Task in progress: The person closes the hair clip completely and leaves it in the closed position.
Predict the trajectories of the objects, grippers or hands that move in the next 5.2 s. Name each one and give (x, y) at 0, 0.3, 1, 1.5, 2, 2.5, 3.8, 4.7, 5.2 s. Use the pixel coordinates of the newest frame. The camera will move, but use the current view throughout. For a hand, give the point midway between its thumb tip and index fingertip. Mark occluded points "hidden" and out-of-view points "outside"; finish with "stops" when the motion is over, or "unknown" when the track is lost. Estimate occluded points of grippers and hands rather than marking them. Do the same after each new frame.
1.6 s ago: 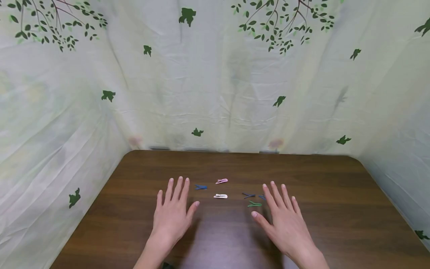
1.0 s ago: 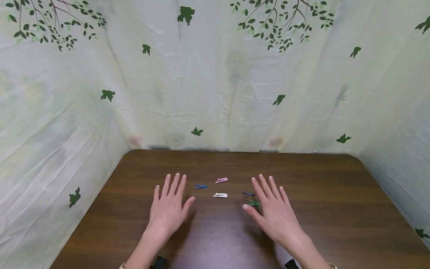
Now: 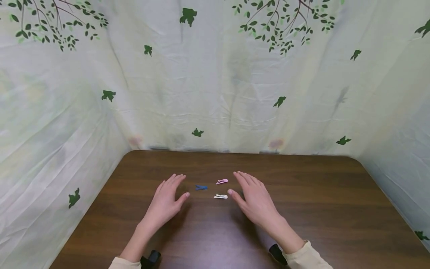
light blue hair clip: (202, 188) (202, 188) (202, 188) (202, 188) (202, 188) (202, 188) (200, 188) (208, 186) (216, 187)
left hand: (181, 186) (179, 186) (178, 186) (180, 186) (182, 188) (185, 187) (186, 186) (188, 186) (192, 187)
right hand: (225, 182) (219, 181) (209, 186) (201, 185) (199, 187) (198, 187) (197, 188) (203, 186) (211, 189)

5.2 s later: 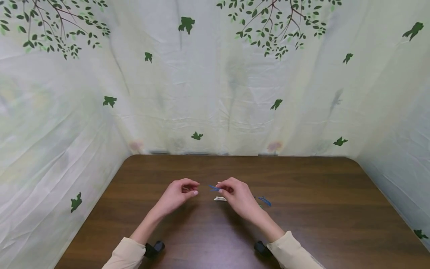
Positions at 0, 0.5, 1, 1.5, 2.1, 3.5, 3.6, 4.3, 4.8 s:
light blue hair clip: (215, 188) (221, 192) (229, 199) (236, 203) (235, 205) (228, 213) (228, 214) (229, 211) (230, 210)
left hand: (192, 189) (199, 193) (203, 202) (210, 211) (213, 211) (218, 214) stops
right hand: (211, 190) (218, 195) (226, 200) (234, 205) (233, 206) (225, 216) (225, 216) (225, 212) (227, 210)

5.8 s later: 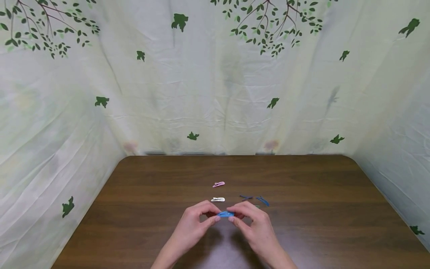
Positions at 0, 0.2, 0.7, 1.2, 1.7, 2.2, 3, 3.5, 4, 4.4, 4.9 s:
light blue hair clip: (226, 214) (225, 217) (222, 220) (220, 222) (216, 223) (213, 222) stops
left hand: (215, 217) (215, 219) (212, 222) (208, 224) (204, 225) (201, 224) (201, 226) (198, 214) (196, 196) (197, 188) (198, 184)
right hand: (222, 215) (221, 217) (219, 221) (217, 225) (213, 226) (211, 224) (210, 228) (213, 223) (217, 209) (218, 194) (220, 182)

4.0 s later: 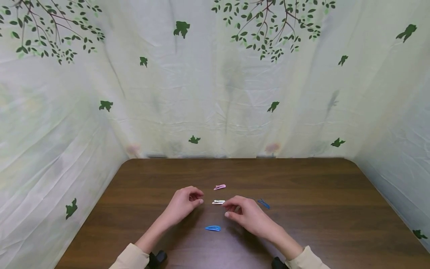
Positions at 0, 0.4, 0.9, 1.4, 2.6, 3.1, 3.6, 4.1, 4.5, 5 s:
left hand: (197, 198) (198, 191) (199, 187) (203, 187) (204, 189) (204, 188) (202, 188) (203, 185) (202, 184) (205, 189)
right hand: (218, 211) (219, 196) (221, 185) (219, 184) (216, 188) (217, 189) (219, 188) (219, 184) (219, 183) (220, 189)

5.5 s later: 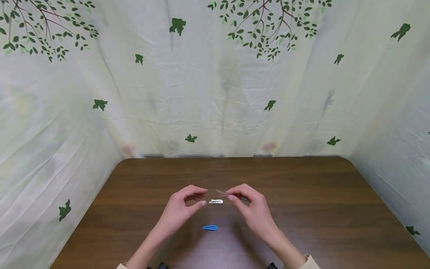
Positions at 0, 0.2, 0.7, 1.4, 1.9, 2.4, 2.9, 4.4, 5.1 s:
pink hair clip: (223, 194) (223, 198) (228, 206) (227, 209) (227, 213) (226, 214) stops
left hand: (201, 198) (202, 202) (207, 209) (208, 207) (210, 213) (214, 215) (214, 216) stops
right hand: (221, 195) (222, 200) (225, 208) (225, 210) (225, 213) (225, 214) (222, 218) stops

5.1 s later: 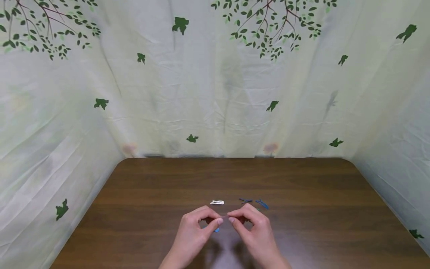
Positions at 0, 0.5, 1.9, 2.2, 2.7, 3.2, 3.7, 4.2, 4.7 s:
pink hair clip: (225, 217) (225, 218) (230, 222) (232, 222) (232, 222) (233, 224) (233, 227) stops
left hand: (217, 221) (217, 221) (219, 225) (221, 224) (221, 224) (222, 226) (221, 229) (222, 230) (218, 226)
right hand: (223, 217) (224, 218) (227, 224) (230, 225) (230, 225) (231, 227) (231, 229) (231, 230) (231, 226)

